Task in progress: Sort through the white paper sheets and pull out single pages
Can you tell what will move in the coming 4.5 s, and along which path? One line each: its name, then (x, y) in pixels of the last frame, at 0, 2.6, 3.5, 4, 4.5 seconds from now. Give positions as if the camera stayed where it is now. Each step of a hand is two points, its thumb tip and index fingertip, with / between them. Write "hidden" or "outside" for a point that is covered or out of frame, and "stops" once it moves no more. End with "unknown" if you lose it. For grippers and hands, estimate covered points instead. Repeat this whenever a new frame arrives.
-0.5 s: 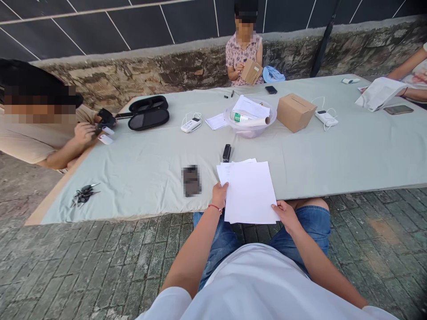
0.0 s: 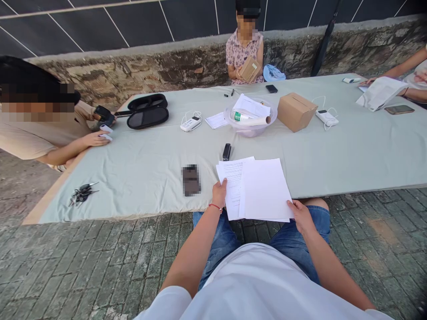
stack of white paper sheets: (257, 189) (252, 191) (265, 157) (251, 166) (250, 162)
right hand: (287, 201)/(286, 202) (280, 199)/(279, 198) (276, 174)/(272, 161) (264, 170)/(261, 160) (265, 169)/(260, 160)

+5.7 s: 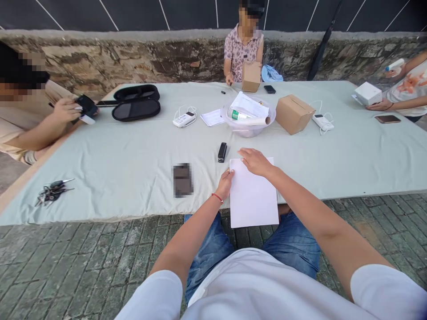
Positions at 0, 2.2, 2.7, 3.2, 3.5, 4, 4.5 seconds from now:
stack of white paper sheets: (254, 193) (246, 194) (245, 195) (247, 194) (247, 194) (247, 191) (246, 191)
left hand: (236, 170)/(238, 168) (225, 170)/(228, 170) (226, 170)/(231, 170) unknown
right hand: (244, 158)/(239, 155) (232, 166)/(227, 166) (224, 168)/(225, 170) (226, 165)/(228, 170) (227, 166)/(229, 171) (243, 161)/(238, 161) (248, 162)/(249, 166)

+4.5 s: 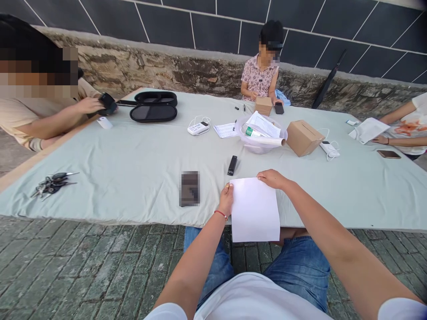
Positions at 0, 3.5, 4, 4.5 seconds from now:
right hand: (259, 179)/(259, 183) (271, 182)/(270, 184) stops

